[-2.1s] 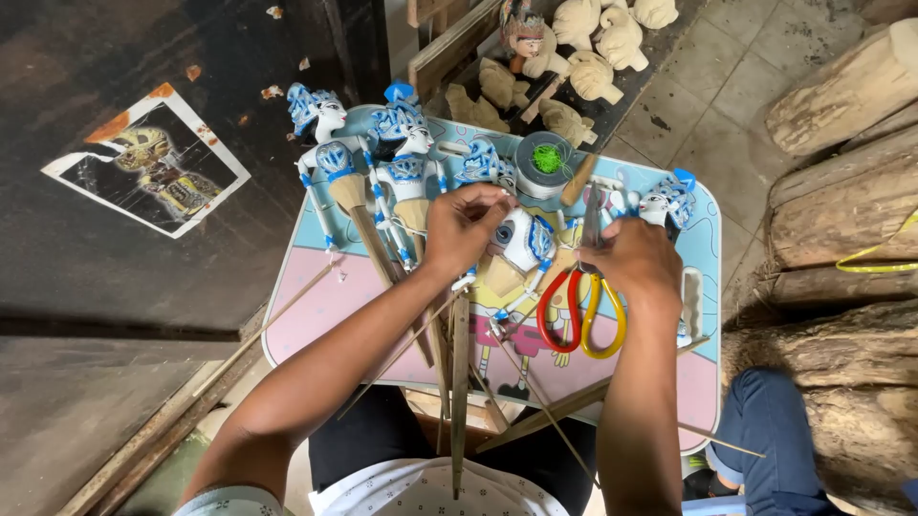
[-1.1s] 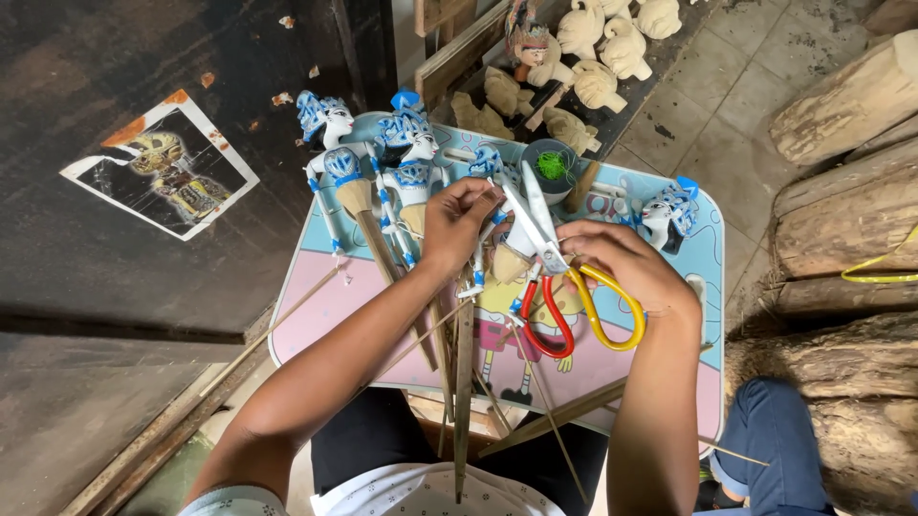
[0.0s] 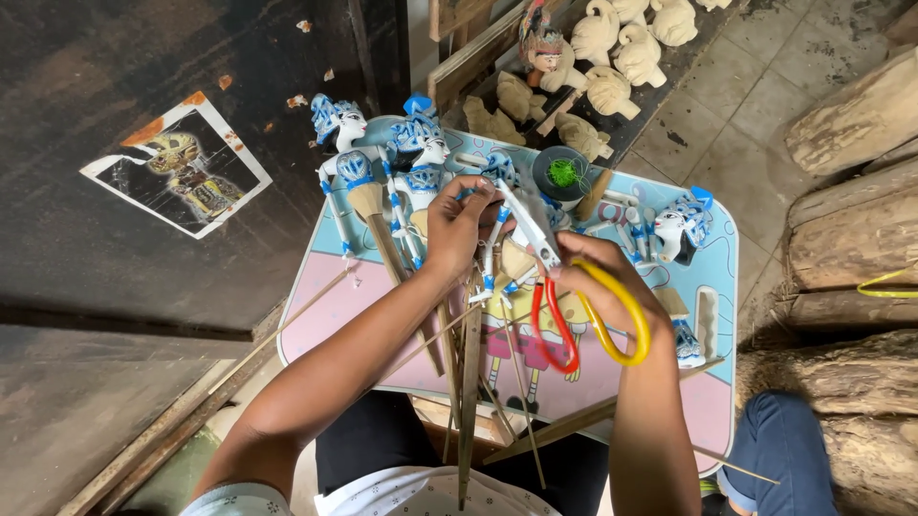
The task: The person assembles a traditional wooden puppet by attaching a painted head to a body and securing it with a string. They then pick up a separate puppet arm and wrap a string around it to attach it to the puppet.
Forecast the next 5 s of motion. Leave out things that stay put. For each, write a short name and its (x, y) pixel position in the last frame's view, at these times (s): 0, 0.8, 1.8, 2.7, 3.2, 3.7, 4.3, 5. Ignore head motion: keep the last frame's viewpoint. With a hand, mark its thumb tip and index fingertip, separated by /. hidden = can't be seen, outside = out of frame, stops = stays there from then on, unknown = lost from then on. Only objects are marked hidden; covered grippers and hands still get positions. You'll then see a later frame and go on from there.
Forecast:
scissors with red and yellow handles: (556, 272) (551, 273) (543, 261) (543, 260) (554, 246) (608, 239) (616, 260) (603, 273)
blue and white puppet torso with jointed arms: (519, 239) (524, 240) (539, 237) (543, 238) (537, 233) (550, 244) (549, 247) (540, 253)
left hand: (486, 188)/(491, 188) (488, 188)/(493, 192) (501, 196)/(507, 201) (503, 204)/(512, 208) (489, 195)/(495, 196) (540, 232)/(522, 203) (517, 203)/(519, 204) (507, 197)/(516, 199)
right hand: (550, 267)/(537, 248) (562, 272)/(536, 259) (536, 251)/(519, 244) (537, 253)/(516, 260) (548, 245)/(534, 236) (598, 246)/(605, 199) (604, 274)/(624, 216) (574, 291)/(611, 239)

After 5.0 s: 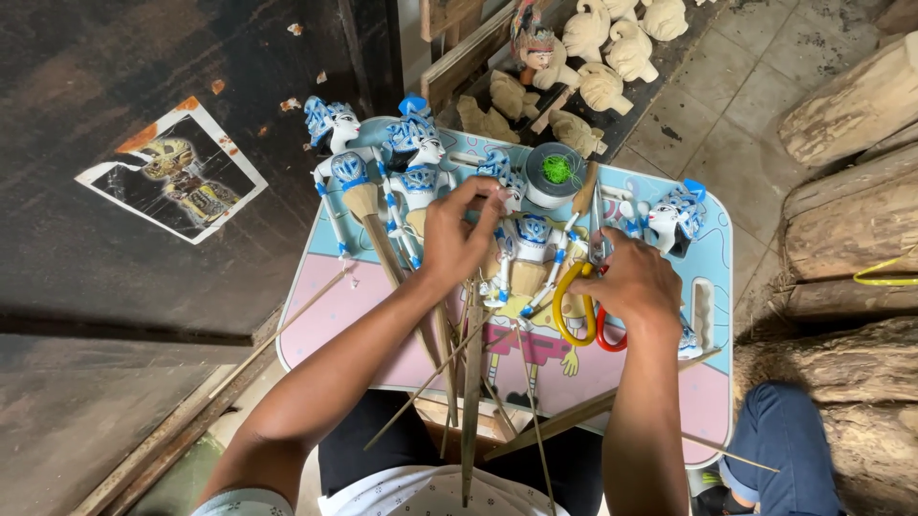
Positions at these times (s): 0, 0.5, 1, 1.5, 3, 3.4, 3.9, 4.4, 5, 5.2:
scissors with red and yellow handles: (595, 267) (602, 267) (598, 276) (597, 276) (601, 289) stops
blue and white puppet torso with jointed arms: (531, 245) (531, 245) (531, 245) (531, 245) (531, 245) (531, 245) (531, 245) (528, 267) (523, 255) (522, 254)
tapered wooden puppet rod: (472, 361) (472, 361) (472, 361) (472, 361) (479, 323) (485, 324) (494, 305) (505, 290) (515, 292) (518, 294)
left hand: (498, 194)/(507, 195) (480, 177)/(481, 196) (492, 191)/(475, 221) (475, 226)/(460, 233) (499, 202)/(488, 219) (504, 204)/(495, 239) (516, 236)/(507, 257) (510, 244)/(510, 242) (524, 270)/(509, 246) (518, 274)/(511, 242)
right hand: (568, 286)/(604, 233) (573, 284)/(616, 233) (567, 291)/(611, 239) (584, 279)/(607, 239) (489, 256)/(488, 256) (493, 260)/(498, 257) (514, 243)/(507, 240) (528, 235)/(519, 237) (536, 227)/(530, 233) (534, 226)/(529, 233)

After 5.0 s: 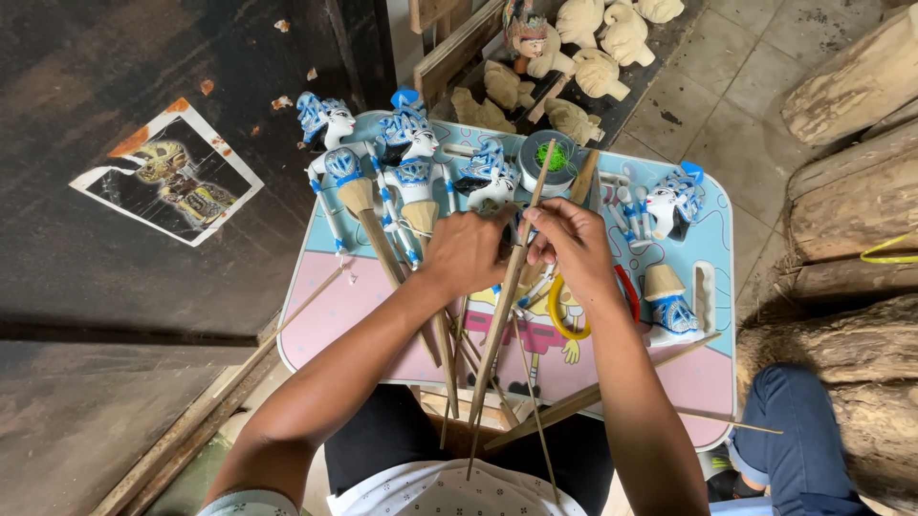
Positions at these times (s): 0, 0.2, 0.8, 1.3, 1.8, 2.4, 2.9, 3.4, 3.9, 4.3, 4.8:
blue and white puppet torso with jointed arms: (516, 241) (516, 240) (510, 228) (515, 226) (517, 227) (528, 213) (527, 188) (521, 180) (518, 185) (492, 163) (483, 160)
tapered wooden puppet rod: (512, 280) (515, 282) (525, 288) (528, 287) (532, 288) (543, 283) (550, 296) (541, 328) (542, 330) (550, 316) (557, 337)
left hand: (521, 258)/(505, 235) (515, 262)/(507, 230) (522, 251)/(518, 211) (527, 254)/(515, 233) (534, 254)/(522, 217) (536, 242)/(519, 207) (538, 218)/(528, 187) (529, 208)/(522, 181) (521, 203)/(517, 190) (494, 180)/(489, 170) (488, 175)/(483, 168)
right hand: (530, 214)/(524, 220) (529, 213)/(524, 220) (537, 211)/(531, 217) (541, 208)/(534, 214) (546, 211)/(532, 210) (557, 215)/(540, 213) (549, 229)/(536, 240) (529, 257)/(525, 267) (540, 257)/(531, 270) (521, 258)/(522, 260) (523, 280)/(530, 285)

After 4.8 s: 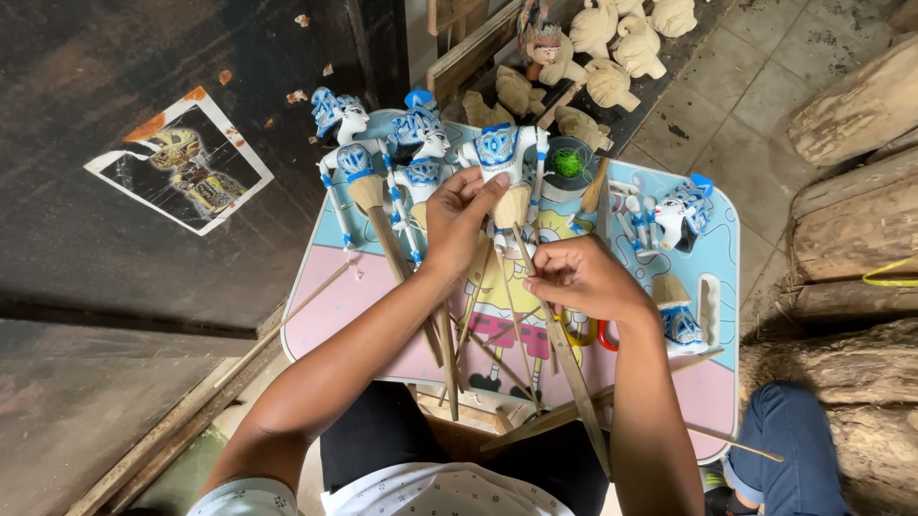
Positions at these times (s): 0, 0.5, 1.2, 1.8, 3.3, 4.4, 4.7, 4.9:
blue and white puppet torso with jointed arms: (501, 163) (499, 164) (510, 175) (512, 176) (535, 183) (550, 194) stops
tapered wooden puppet rod: (561, 344) (557, 349) (546, 324) (537, 310) (541, 292) (547, 299) (554, 305) (557, 306)
left hand: (501, 179)/(496, 172) (502, 178)/(495, 173) (520, 194)/(507, 183) (518, 195)/(505, 185) (555, 237)/(523, 193) (477, 161)/(482, 170) (493, 188)/(495, 181) (494, 185)/(490, 176)
right hand: (531, 285)/(538, 291) (530, 291)/(536, 296) (532, 252)/(525, 256) (523, 287)/(519, 266) (539, 254)/(540, 236) (553, 248)/(542, 251) (559, 247)/(548, 247) (562, 247)/(548, 246)

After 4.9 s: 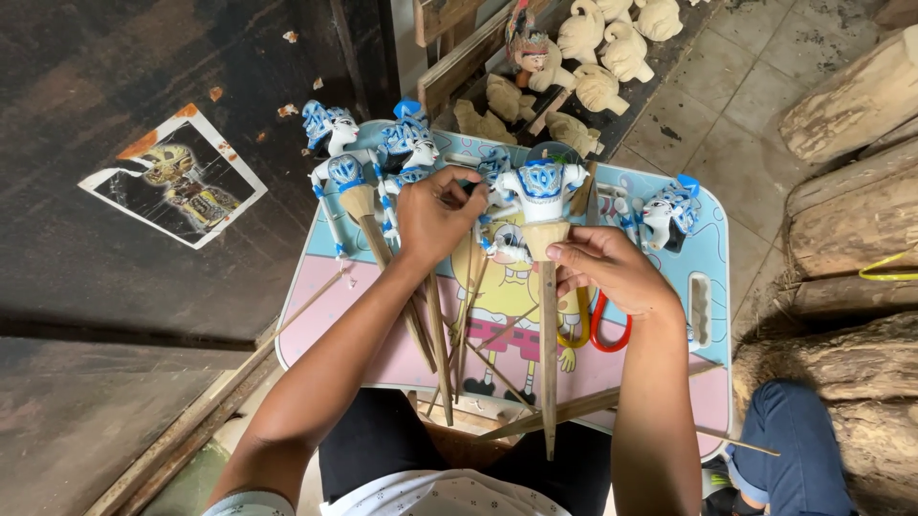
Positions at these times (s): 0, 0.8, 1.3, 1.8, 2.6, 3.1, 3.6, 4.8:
blue and white puppet torso with jointed arms: (542, 196) (531, 210) (524, 229) (511, 245) (505, 241) (499, 235) (497, 231) (484, 209)
tapered wooden puppet rod: (548, 308) (552, 318) (552, 328) (555, 338) (551, 331) (542, 328) (538, 317) (546, 293)
white puppet head with blue crown: (495, 166) (497, 168) (498, 167) (489, 160) (471, 152) (466, 151) (462, 149) (432, 134)
left hand: (481, 190)/(478, 181) (484, 215)/(473, 144) (495, 198)/(482, 152) (497, 207)/(494, 176) (492, 184)/(488, 170) (492, 183)/(483, 163) (490, 180)/(483, 162) (472, 162)/(457, 140)
right hand: (550, 250)/(538, 249) (550, 263)/(539, 259) (543, 284)/(529, 271) (539, 300)/(529, 291) (530, 292)/(521, 286) (519, 322)/(509, 286) (522, 313)/(511, 271) (522, 270)/(526, 295)

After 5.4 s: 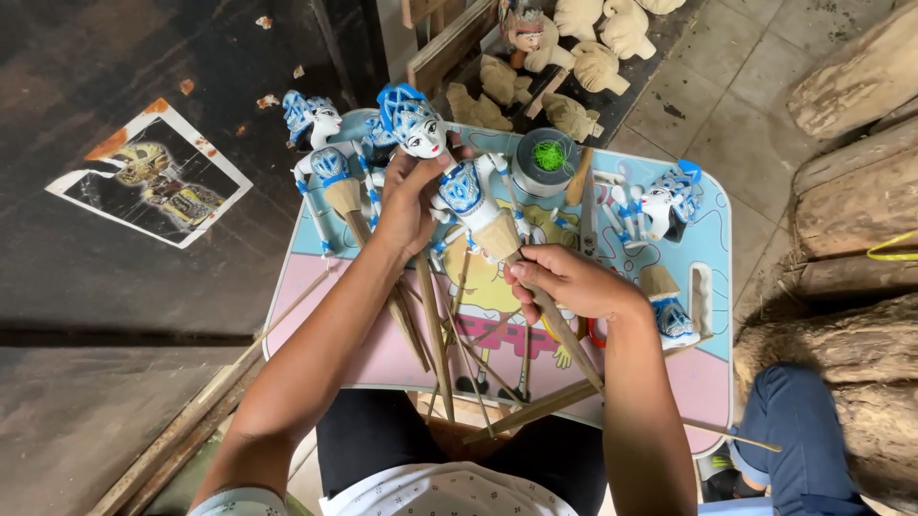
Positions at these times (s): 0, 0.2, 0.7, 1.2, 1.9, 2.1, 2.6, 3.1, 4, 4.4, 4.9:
blue and white puppet torso with jointed arms: (470, 201) (471, 200) (491, 221) (488, 219) (488, 214) (485, 216) (477, 217) (466, 211) (472, 211) (478, 204) (499, 181)
tapered wooden puppet rod: (538, 292) (534, 293) (535, 312) (539, 311) (536, 310) (533, 310) (531, 315) (524, 306) (527, 300) (527, 290) (534, 274)
white puppet head with blue crown: (412, 122) (415, 119) (447, 135) (446, 141) (455, 139) (448, 143) (439, 144) (425, 140) (430, 142) (439, 132) (471, 102)
left hand: (448, 158)/(444, 135) (449, 156)/(441, 136) (481, 172)/(473, 142) (469, 187)/(467, 162) (434, 155)/(437, 137) (429, 155)/(434, 132) (431, 155)/(413, 146) (420, 148)/(402, 131) (417, 153)/(405, 139) (421, 148)/(418, 137) (500, 193)/(489, 201)
right hand: (511, 265)/(520, 295) (511, 267)/(517, 295) (497, 283)/(495, 261) (503, 273)/(497, 270) (505, 266)/(499, 268) (499, 267)/(493, 266) (506, 307)/(486, 284) (496, 304)/(508, 324) (499, 264)/(495, 253) (493, 244)/(486, 243) (511, 224)/(502, 224)

